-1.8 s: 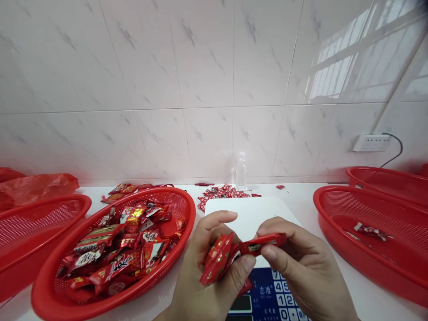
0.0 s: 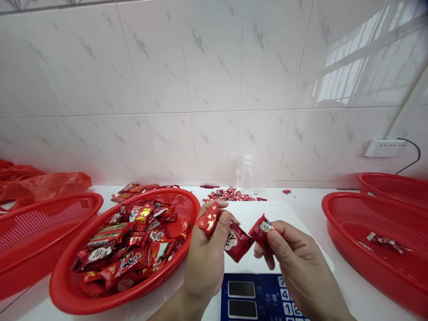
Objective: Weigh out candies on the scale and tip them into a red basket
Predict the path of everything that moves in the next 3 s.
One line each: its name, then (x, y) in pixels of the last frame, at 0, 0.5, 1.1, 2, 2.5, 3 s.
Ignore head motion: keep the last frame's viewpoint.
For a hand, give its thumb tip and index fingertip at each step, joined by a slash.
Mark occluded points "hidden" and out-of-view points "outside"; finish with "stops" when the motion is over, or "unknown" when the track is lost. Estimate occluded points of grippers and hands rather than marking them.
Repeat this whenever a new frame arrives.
red candy packet with cartoon face: (262, 230) (270, 236) (252, 237) (255, 255) (256, 269) (263, 262)
small bunch of red and gold wrapped candies: (224, 232) (244, 236) (226, 232) stops
left hand: (226, 212)/(224, 206) (253, 244)/(253, 214) (258, 252)/(268, 252) (244, 238)/(256, 282) (250, 234)/(259, 288) (247, 234)/(256, 298)
right hand: (265, 229)/(259, 248) (265, 240)/(263, 235) (273, 247)/(261, 237) (266, 245)/(262, 281) (260, 257)/(263, 298) (273, 246)/(272, 291)

